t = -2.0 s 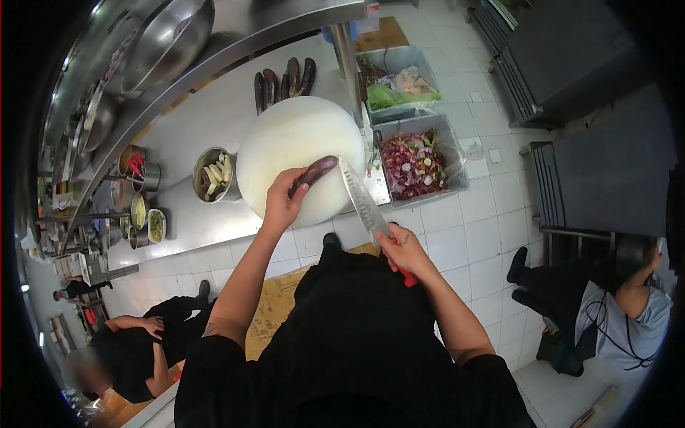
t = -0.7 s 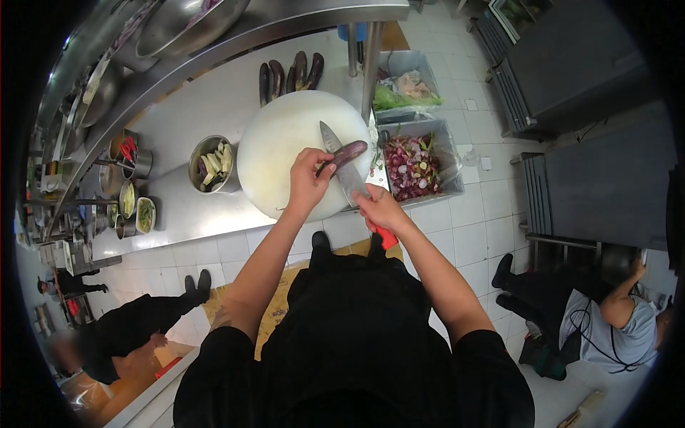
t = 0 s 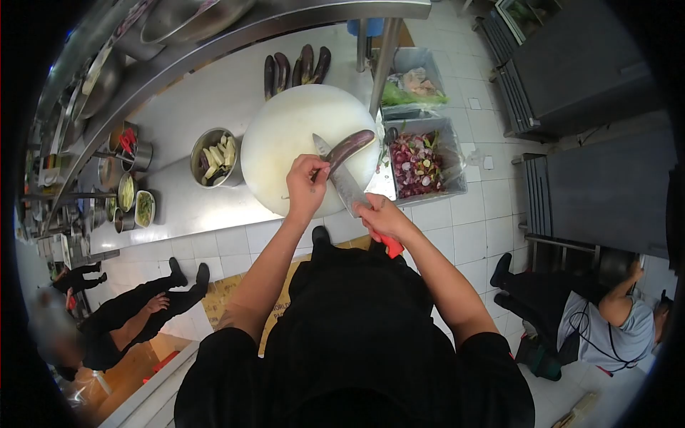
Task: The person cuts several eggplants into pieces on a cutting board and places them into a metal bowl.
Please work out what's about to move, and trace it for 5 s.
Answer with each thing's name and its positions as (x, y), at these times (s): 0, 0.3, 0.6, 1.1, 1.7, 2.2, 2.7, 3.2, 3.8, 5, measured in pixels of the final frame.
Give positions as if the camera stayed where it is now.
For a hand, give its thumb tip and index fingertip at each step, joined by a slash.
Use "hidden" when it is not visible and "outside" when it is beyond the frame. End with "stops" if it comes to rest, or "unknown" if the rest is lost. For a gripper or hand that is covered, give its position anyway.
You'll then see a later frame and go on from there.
red-handled kitchen knife: (350, 193) (353, 185) (342, 202) (338, 210) (373, 179) (373, 201) (373, 201) (359, 177) (346, 184) (329, 203)
long purple eggplant: (342, 151) (337, 150) (335, 151) (336, 151) (308, 162) (318, 174) (319, 173) (332, 166) (327, 161) (317, 160)
left hand: (325, 168)/(324, 165) (305, 181)/(304, 174) (306, 187)/(302, 180) (297, 188)/(294, 187) (291, 185)/(292, 173) (320, 181)/(314, 168) (322, 180)/(316, 168) (333, 172)/(324, 161) (312, 176)/(308, 168) (295, 196)/(289, 185)
right hand: (353, 204)/(360, 212) (356, 197)/(364, 205) (347, 212)/(357, 221) (341, 224)/(351, 231) (374, 191)/(378, 201) (379, 220)/(381, 225) (377, 218)/(383, 224) (358, 185)/(361, 194) (347, 192)/(352, 203) (331, 212)/(339, 220)

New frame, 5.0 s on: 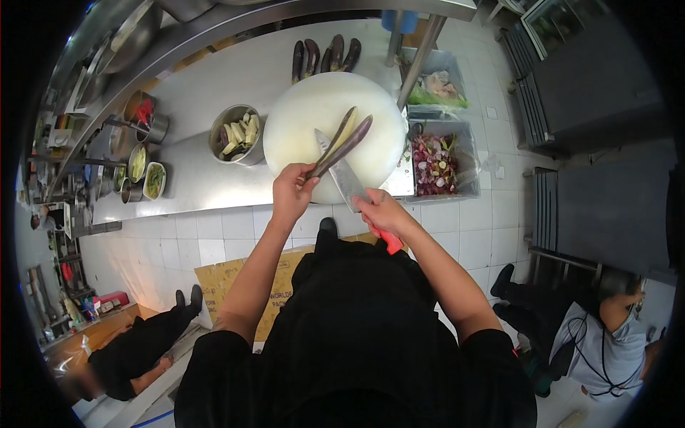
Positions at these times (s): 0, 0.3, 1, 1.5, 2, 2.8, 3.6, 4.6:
red-handled kitchen knife: (351, 188) (346, 196) (352, 213) (396, 168) (375, 173) (362, 164) (346, 173) (338, 192)
long purple eggplant: (342, 144) (341, 141) (338, 139) (338, 135) (341, 149) (323, 163) (314, 172) (318, 164)
left hand: (317, 178)/(312, 166) (315, 178)/(309, 168) (304, 182)/(298, 182) (337, 156)/(327, 126) (332, 173)/(341, 158) (310, 188)/(309, 178) (308, 193)/(306, 181) (307, 200)/(300, 189)
right hand: (353, 197)/(359, 207) (348, 205)/(356, 213) (360, 224)/(364, 231) (406, 186)/(412, 183) (399, 199)/(403, 193) (382, 190)/(386, 183) (368, 191)/(371, 186) (366, 211)/(366, 204)

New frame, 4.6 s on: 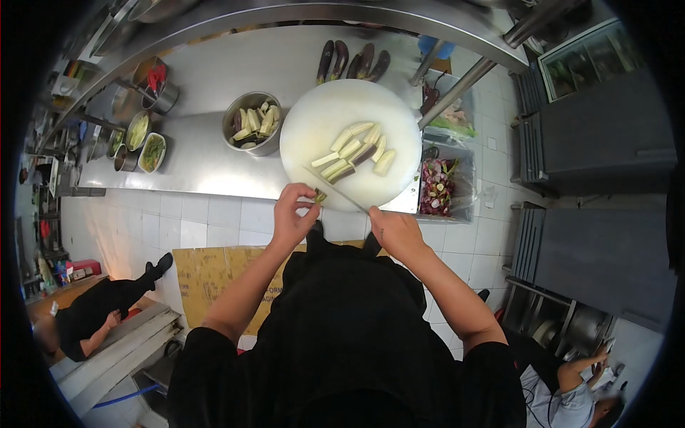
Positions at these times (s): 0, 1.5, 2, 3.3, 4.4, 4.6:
red-handled kitchen knife: (351, 201) (377, 206) (356, 178) (390, 206) (427, 205) (426, 207)
handful of eggplant wedges: (338, 166) (357, 156) (258, 115) hidden hidden hidden
handful of pale eggplant pieces: (371, 142) (371, 142) (371, 142) (371, 163) (264, 113) (265, 106)
left hand: (320, 203)/(316, 192) (367, 162)/(362, 137) (261, 111)/(256, 101) (391, 169)/(378, 149) (272, 126)/(267, 116) (271, 115)/(258, 109)
right hand: (376, 224)/(376, 217) (381, 212)/(384, 226) (362, 191)/(370, 203) (386, 215)/(389, 222) (429, 224)/(429, 231) (431, 231)/(433, 240)

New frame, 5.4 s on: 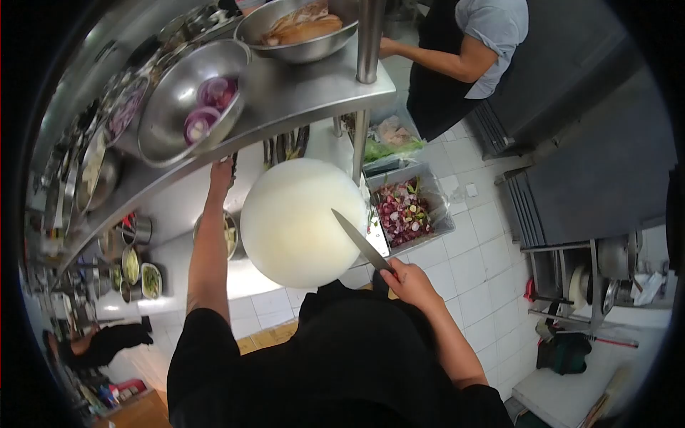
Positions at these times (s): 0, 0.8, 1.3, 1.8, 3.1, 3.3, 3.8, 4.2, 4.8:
red-handled kitchen knife: (369, 250) (373, 260) (374, 269) (368, 240) (348, 255) (341, 268) (334, 276) (371, 246) (369, 267)
slender dark purple eggplant: (233, 167) (317, 244) (320, 241) (333, 241) (328, 235) (330, 235) (328, 235) (304, 246) (312, 235)
left hand: (232, 161)/(231, 153) (319, 250)/(317, 238) (319, 247)/(319, 236) (333, 246)/(332, 235) (307, 262)/(302, 252) (308, 262)/(302, 253) (296, 267)/(292, 265) (270, 272)/(268, 259) (315, 240)/(313, 230)
right hand: (383, 272)/(390, 269) (377, 274)/(381, 281) (379, 282)/(379, 289) (369, 251)/(369, 258) (350, 266)/(359, 274) (345, 276)/(354, 283) (341, 288)/(346, 293) (373, 256)/(376, 264) (373, 281)/(373, 287)

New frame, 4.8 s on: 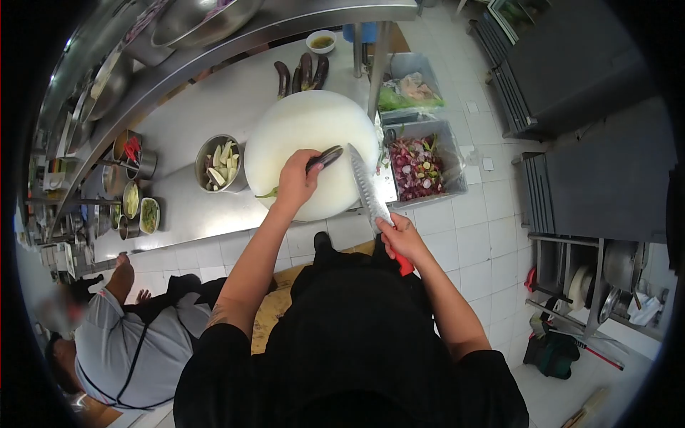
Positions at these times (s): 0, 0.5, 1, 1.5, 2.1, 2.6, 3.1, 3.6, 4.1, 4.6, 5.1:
red-handled kitchen knife: (374, 204) (379, 211) (371, 174) (356, 190) (354, 196) (349, 196) (341, 206) (404, 201) (340, 192) stops
slender dark purple eggplant: (318, 163) (329, 173) (340, 169) (335, 171) (336, 168) (334, 166) (332, 164) (308, 175) stops
left hand: (320, 167)/(319, 156) (329, 176)/(327, 167) (341, 173)/(338, 164) (324, 181)/(323, 172) (316, 191)/(313, 178) (306, 199)/(304, 188) (299, 198)/(296, 195) (282, 205)/(273, 189) (308, 192)/(306, 182) (304, 187)/(304, 177) (290, 188)/(292, 181)
right hand: (377, 219)/(375, 227) (382, 227)/(381, 236) (368, 184)/(370, 194) (358, 200)/(362, 210) (356, 206)/(360, 216) (351, 207)/(355, 217) (345, 218)/(349, 227) (409, 218)/(410, 221) (361, 213)/(367, 211) stops

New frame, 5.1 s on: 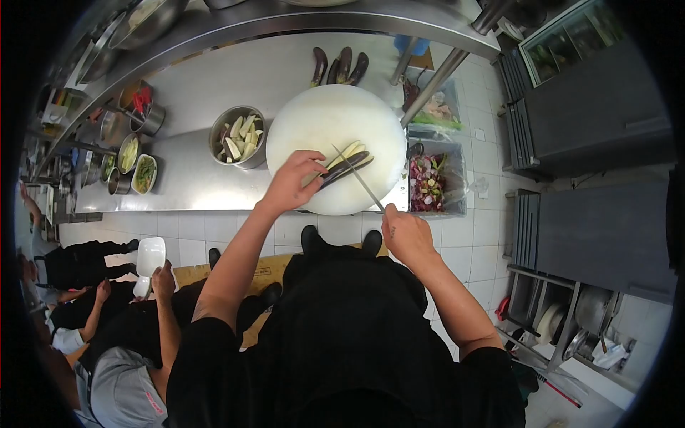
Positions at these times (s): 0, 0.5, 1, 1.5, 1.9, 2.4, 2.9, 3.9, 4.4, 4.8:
red-handled kitchen knife: (371, 195) (371, 191) (369, 184) (359, 202) (349, 193) (346, 211) (338, 207) (395, 226) (396, 227) (370, 211)
slender dark purple eggplant: (338, 169) (342, 167) (338, 170) (331, 174) (328, 175) (322, 175) (321, 174) hidden hidden hidden
small bunch of eggplant chunks: hidden hidden hidden hidden hidden hidden hidden (309, 140) (318, 140) (338, 152)
left hand: (317, 179)/(322, 172) (332, 181)/(339, 174) (325, 186)/(329, 177) (320, 191)/(325, 185) (320, 192)/(323, 183) (309, 198)/(310, 194) (308, 198)/(309, 194) (310, 149)/(308, 129) (311, 153)/(318, 131) (358, 170)/(346, 142)
right hand: (387, 221)/(393, 220) (389, 221)/(394, 220) (384, 205)/(389, 202) (377, 228)/(381, 224) (365, 215)/(368, 211) (367, 233)/(373, 231) (360, 228)/(363, 225) (404, 244)/(412, 255) (403, 238)/(403, 250) (376, 222)/(374, 232)

